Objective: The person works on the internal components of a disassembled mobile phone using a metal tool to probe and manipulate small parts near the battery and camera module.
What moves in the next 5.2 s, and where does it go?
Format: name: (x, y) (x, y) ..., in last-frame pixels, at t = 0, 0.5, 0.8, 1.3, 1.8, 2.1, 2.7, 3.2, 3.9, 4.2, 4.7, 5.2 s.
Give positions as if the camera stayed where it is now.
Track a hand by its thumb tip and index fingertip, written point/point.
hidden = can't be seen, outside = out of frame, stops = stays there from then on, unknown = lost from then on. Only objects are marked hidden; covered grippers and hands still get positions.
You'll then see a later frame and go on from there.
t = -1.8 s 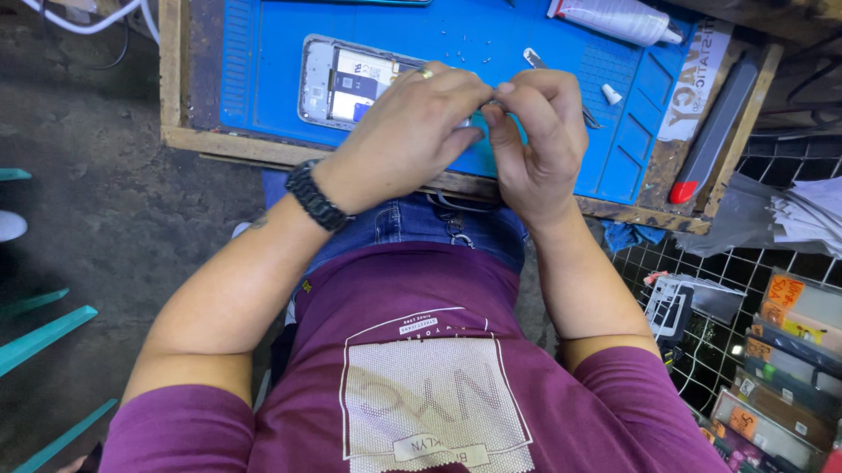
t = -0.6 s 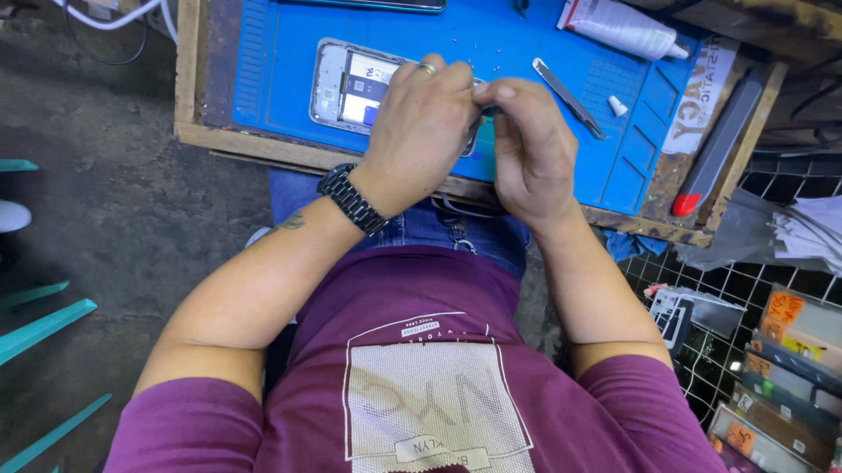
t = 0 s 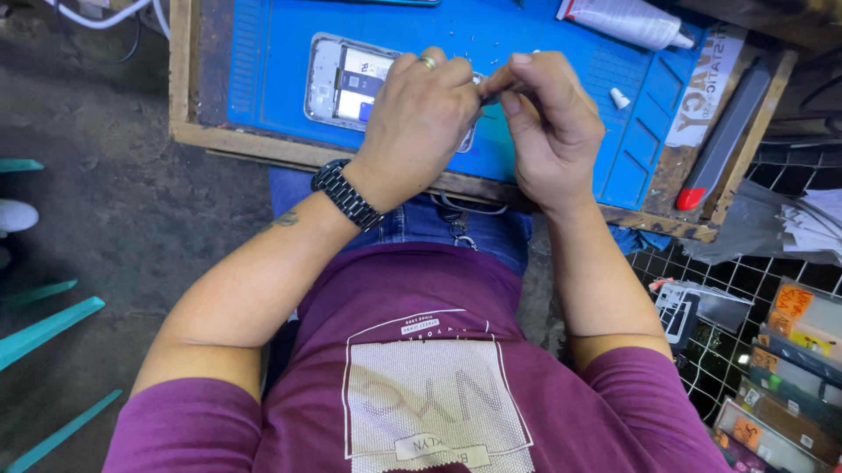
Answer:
thin metal precision screwdriver: (508, 89) (518, 84) (520, 79) (520, 85) (552, 70) (548, 69) (507, 65) (509, 63) (518, 64) (513, 55) (536, 58) (551, 60)
left hand: (473, 107)/(461, 113) (476, 109)/(466, 111) (477, 109)/(465, 113) (476, 113)/(467, 111) (475, 91)/(464, 94) (469, 45)/(457, 53) (488, 84)/(500, 63) (505, 80)/(503, 59) (511, 75)/(495, 62) (495, 78)/(491, 60) (472, 84)/(475, 63) (462, 83)/(470, 66)
right hand: (501, 92)/(516, 60) (509, 85)/(526, 44) (504, 86)/(523, 47) (510, 91)/(529, 50) (544, 71)/(596, 27) (530, 72)/(570, 28) (506, 69)/(519, 33) (505, 70)/(520, 37) (505, 64)/(520, 26) (497, 63)/(513, 27) (514, 58)/(531, 24) (527, 65)/(549, 23)

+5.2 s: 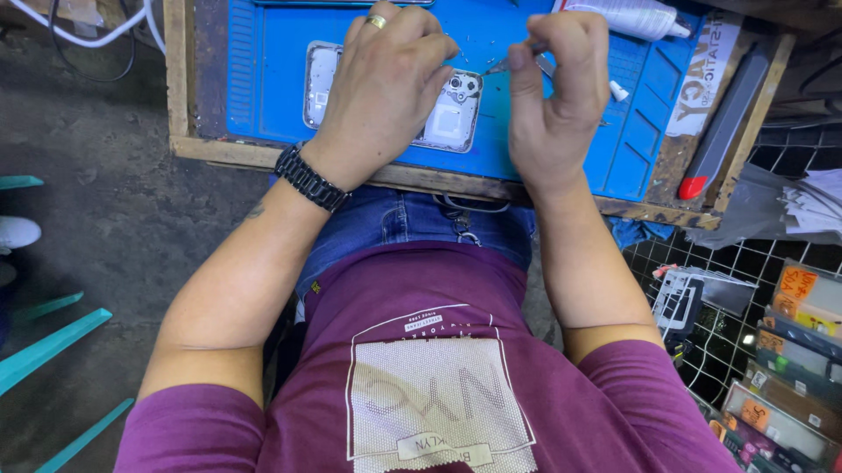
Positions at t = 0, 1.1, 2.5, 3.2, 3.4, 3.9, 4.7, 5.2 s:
thin metal precision screwdriver: (533, 51) (567, 49) hidden hidden hidden (345, 39) (350, 34) outside
left hand: (447, 80)/(453, 62) (480, 57)/(468, 64) (339, 80)/(339, 46) (347, 59)/(337, 35) (334, 74)/(325, 35) (345, 86)/(334, 71) (347, 80)/(335, 74) (349, 71)/(339, 71)
right hand: (509, 58)/(527, 14) (565, 50)/(639, 12) (358, 46)/(336, 11) (332, 53)/(304, 5) (330, 53)/(314, 6) (340, 51)/(322, 6) (351, 49)/(331, 9) outside

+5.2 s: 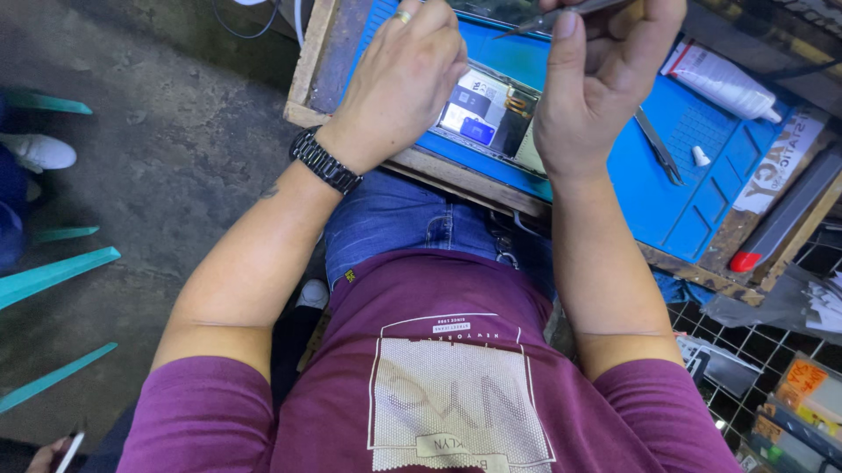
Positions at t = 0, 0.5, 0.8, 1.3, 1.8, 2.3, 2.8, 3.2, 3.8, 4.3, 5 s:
thin metal precision screwdriver: (566, 13) (538, 17) (521, 27) (505, 37) (504, 17) (503, 29) (496, 35) (505, 31) (507, 29) (556, 15) (499, 21)
left hand: (458, 70)/(448, 68) (455, 36)/(448, 36) (439, 64)/(438, 54) (459, 73)/(466, 45) (481, 58)/(484, 16) (456, 112)/(456, 62) (456, 114)/(470, 70) (462, 81)/(460, 61) (467, 74)/(467, 60) (465, 64)/(460, 59) (444, 89)/(439, 52)
right hand: (551, 16)/outside (518, 26)/outside (503, 36)/outside (487, 37)/(503, 1) (495, 28)/outside (490, 39)/outside (487, 43)/outside (495, 37)/outside (489, 50)/outside (549, 12)/outside (480, 36)/outside

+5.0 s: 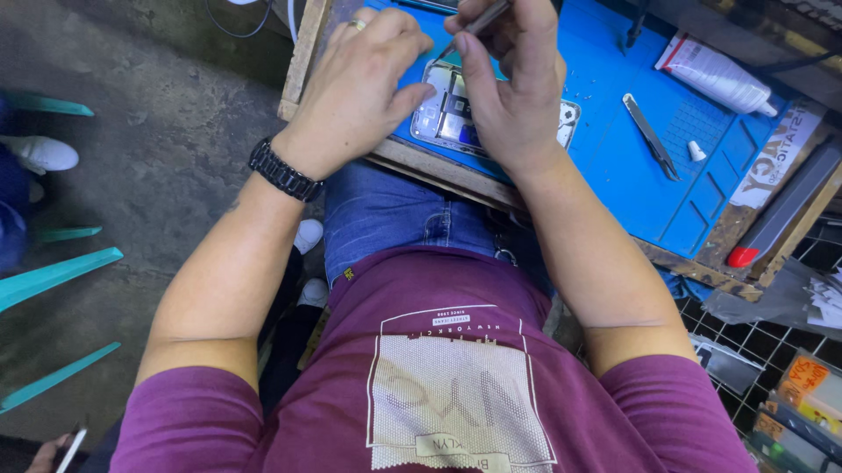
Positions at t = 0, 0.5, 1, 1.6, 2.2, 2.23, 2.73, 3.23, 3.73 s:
thin metal precision screwdriver: (480, 21) (462, 37) (457, 28) (461, 20) (453, 24) (453, 24) (453, 26) (465, 22) (477, 19)
left hand: (430, 91)/(424, 54) (434, 98)/(431, 60) (437, 100)/(431, 65) (436, 73)/(430, 59) (430, 80)/(426, 64) (429, 80)/(427, 63) (429, 76)/(416, 67) (426, 68)/(413, 71) (422, 74)/(415, 61)
right hand: (462, 36)/outside (447, 43)/outside (445, 49)/(444, 3) (455, 23)/(459, 2) (447, 54)/(448, 2) (445, 62)/outside (443, 54)/(451, 12) outside (464, 28)/outside

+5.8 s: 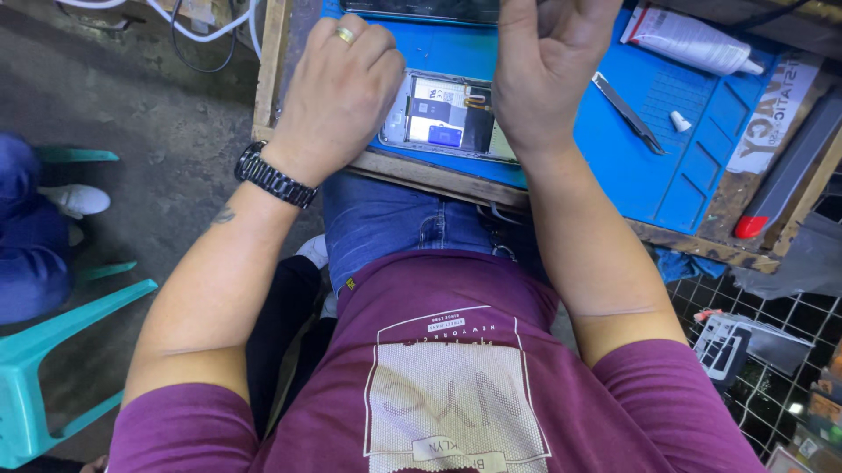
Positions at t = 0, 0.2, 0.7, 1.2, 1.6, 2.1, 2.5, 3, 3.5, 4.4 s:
thin metal precision screwdriver: hidden hidden (455, 22) (437, 24) (432, 33) (419, 50) hidden hidden hidden (404, 58)
left hand: (391, 75)/(385, 77) (408, 54)/(404, 55) (393, 51)/(396, 46) (397, 113)/(393, 83) (401, 117)/(394, 85) (400, 109)/(395, 76) (399, 93)/(393, 78) (399, 99)/(395, 87) (400, 100)/(395, 88) (409, 96)/(399, 83)

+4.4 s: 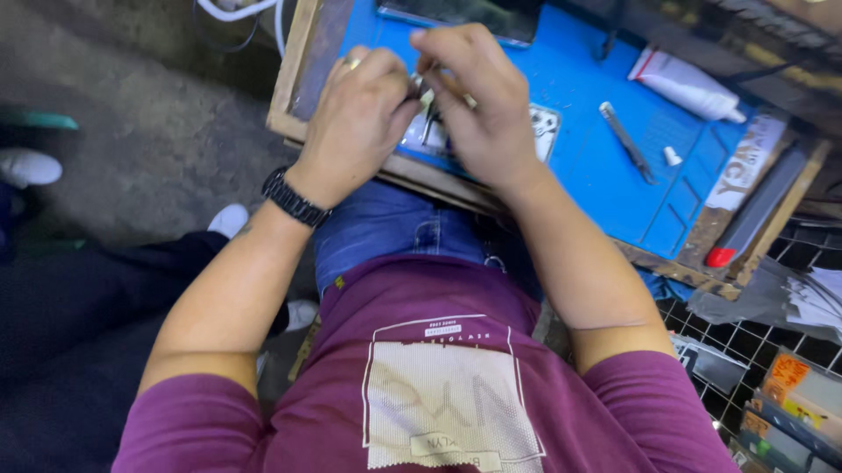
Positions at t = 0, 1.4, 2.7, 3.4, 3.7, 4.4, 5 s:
thin metal precision screwdriver: (428, 74) (463, 66) (433, 79) (413, 83) (420, 80) (438, 72) (439, 81)
left hand: (419, 108)/(411, 94) (419, 58)/(411, 54) (410, 124)/(408, 107) (415, 110)/(408, 97) (419, 111)/(412, 94) (415, 120)/(409, 104) (421, 121)/(407, 111)
right hand: (425, 88)/(420, 45) (445, 84)/(480, 26) (431, 90)/(425, 49) (414, 91)/(409, 49) (414, 106)/(413, 65) (428, 91)/(428, 51) (436, 89)/(433, 58)

